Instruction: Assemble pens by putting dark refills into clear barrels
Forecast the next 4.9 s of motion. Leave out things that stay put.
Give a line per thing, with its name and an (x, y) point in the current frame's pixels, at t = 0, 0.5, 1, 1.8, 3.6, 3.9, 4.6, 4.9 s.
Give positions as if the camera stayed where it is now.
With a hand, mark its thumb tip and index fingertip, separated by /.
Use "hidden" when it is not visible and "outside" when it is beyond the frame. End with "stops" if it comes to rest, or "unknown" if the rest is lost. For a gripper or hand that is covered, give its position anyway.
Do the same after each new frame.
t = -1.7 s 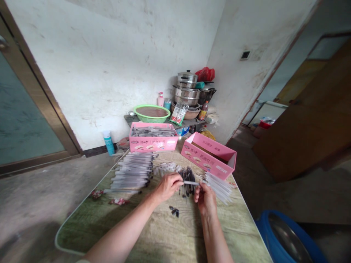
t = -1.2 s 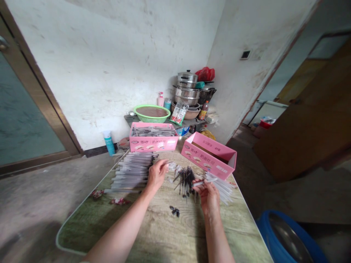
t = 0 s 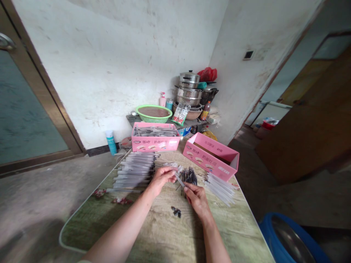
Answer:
clear pen barrel: (182, 183) (183, 183) (186, 185) (128, 154) hidden hidden hidden hidden
dark pen refill: hidden hidden hidden hidden (181, 184) (186, 180) (188, 183) (188, 184)
left hand: (176, 172)/(178, 169) (181, 173)/(182, 172) (182, 172)/(186, 171) (132, 153)/(129, 151) (177, 187)/(177, 190) (175, 183)/(176, 186) (177, 186)/(179, 188) (178, 185)/(180, 187)
right hand: (185, 187)/(180, 186) (187, 186)/(183, 189) (190, 185)/(185, 186) (197, 180)/(190, 180) (213, 182)/(213, 190) (219, 185)/(220, 190) (219, 183)/(220, 189) (212, 182)/(213, 187)

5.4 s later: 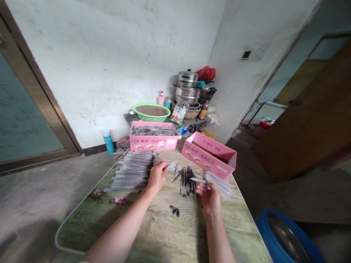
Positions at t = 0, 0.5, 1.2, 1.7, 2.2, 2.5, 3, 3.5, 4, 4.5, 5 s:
clear pen barrel: (201, 181) (204, 181) (201, 181) (195, 179) (191, 180) (190, 179) (190, 179) (190, 179) (190, 180) (198, 180) (200, 179)
left hand: (167, 169)/(171, 166) (167, 175)/(168, 175) (174, 175)/(176, 174) (178, 176)/(178, 173) (180, 178)/(180, 176) (180, 178)/(180, 176) (180, 178)/(180, 176) (180, 177)/(180, 176) (181, 178)/(180, 177) (173, 178)/(174, 179) (187, 197)/(190, 198)
right hand: (207, 182)/(207, 184) (209, 183)/(209, 183) (207, 183)/(208, 184) (202, 181)/(202, 182) (200, 180)/(199, 181) (200, 180)/(199, 181) (200, 180)/(200, 182) (200, 180)/(199, 183) (200, 180)/(199, 183) (206, 182)/(206, 185) (207, 182)/(207, 185)

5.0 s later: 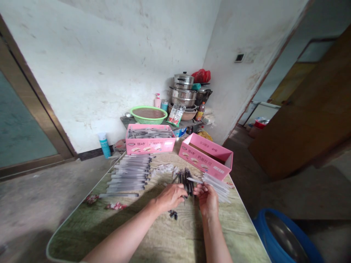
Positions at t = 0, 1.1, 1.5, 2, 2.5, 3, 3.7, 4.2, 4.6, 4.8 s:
clear pen barrel: (197, 180) (189, 181) (189, 181) (189, 181) (189, 182) (189, 182) (188, 183) (195, 188) (195, 187) (188, 184)
left hand: (185, 199)/(188, 200) (178, 178)/(177, 178) (180, 180)/(178, 179) (179, 179)/(178, 179) (181, 182)/(178, 180) (180, 180)/(178, 180) (182, 184)/(178, 184) (167, 175)/(171, 174) (166, 185)/(168, 185) (171, 182)/(172, 181)
right hand: (204, 183)/(204, 185) (198, 182)/(198, 183) (198, 181)/(197, 183) (197, 181)/(197, 184) (197, 181)/(196, 184) (197, 181)/(197, 184) (197, 181)/(196, 184) (200, 182)/(200, 184) (195, 180)/(191, 179) (189, 183)/(185, 181)

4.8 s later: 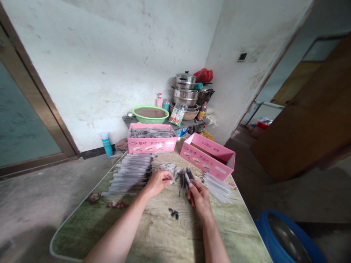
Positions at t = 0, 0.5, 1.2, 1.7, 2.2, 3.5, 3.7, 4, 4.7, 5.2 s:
clear pen barrel: (190, 184) (179, 185) (180, 187) (182, 184) (179, 182) hidden hidden hidden hidden hidden
clear pen barrel: hidden hidden hidden hidden hidden hidden (210, 190) (206, 191) (216, 184) (215, 183)
dark pen refill: hidden hidden hidden hidden hidden hidden hidden (180, 184) (184, 187) (185, 190)
clear pen cap: (172, 180) (174, 179) (176, 182) (179, 179) (172, 172) hidden hidden hidden hidden hidden
left hand: (172, 182)/(174, 181) (175, 177)/(177, 177) (177, 180)/(179, 178) (180, 175)/(181, 175) (172, 168)/(173, 167) (168, 171)/(171, 169) (175, 184)/(174, 184) (173, 181)/(173, 183) (181, 189)/(178, 191) (182, 192)/(179, 193)
right hand: (191, 183)/(187, 181) (183, 189)/(179, 191) (183, 189)/(180, 195) (184, 187)/(179, 191) (187, 183)/(183, 187) (208, 192)/(209, 193) (207, 192)/(207, 194) (207, 182)/(207, 189) (216, 183)/(219, 182) (213, 182)/(215, 182)

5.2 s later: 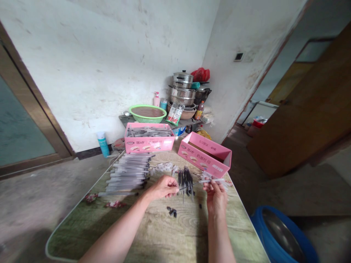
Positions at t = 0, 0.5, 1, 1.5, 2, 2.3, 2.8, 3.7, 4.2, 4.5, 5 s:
clear pen barrel: (212, 181) (215, 182) (216, 183) (213, 182) (213, 182) (212, 181) (208, 181) (210, 181) (208, 180) (207, 180) (192, 182)
dark pen refill: (183, 188) (184, 182) (183, 182) (183, 183) (183, 183) (184, 181) (186, 182) hidden hidden hidden hidden
bunch of black pen tips: (172, 212) (172, 212) (172, 212) (172, 212) (172, 212) (172, 212) (172, 212) (175, 204) (174, 187) (172, 190) (172, 190)
left hand: (180, 190)/(177, 192) (178, 184)/(175, 185) (178, 185)/(175, 186) (179, 185)/(175, 186) (178, 184)/(175, 185) (179, 182)/(176, 183) (178, 181)/(176, 182) (177, 214)/(180, 213) (176, 188)/(178, 188) (179, 186)/(175, 182) (179, 182)/(176, 179)
right hand: (210, 180)/(212, 180) (214, 181)/(216, 182) (215, 181)/(216, 181) (213, 181)/(214, 182) (213, 181)/(214, 182) (211, 181)/(212, 182) (207, 181)/(208, 182) (210, 181)/(211, 182) (208, 181)/(208, 182) (208, 181)/(207, 182) (194, 182)/(193, 180)

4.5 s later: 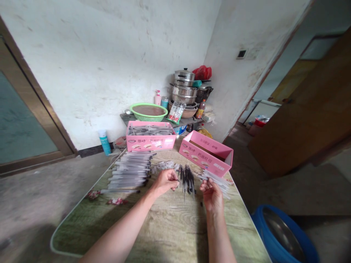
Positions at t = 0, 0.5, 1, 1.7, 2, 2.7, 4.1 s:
clear pen barrel: (208, 179) (193, 180) (192, 181) (191, 180) (190, 180) (190, 181) (194, 185)
left hand: (181, 184)/(176, 180) (180, 180)/(178, 177) (182, 182)/(179, 179) (182, 181)/(179, 177) (181, 176)/(179, 184) (183, 182)/(180, 179) (161, 172)/(163, 175)
right hand: (209, 180)/(209, 180) (195, 181)/(195, 179) (194, 181)/(193, 179) (193, 178)/(191, 184) stops

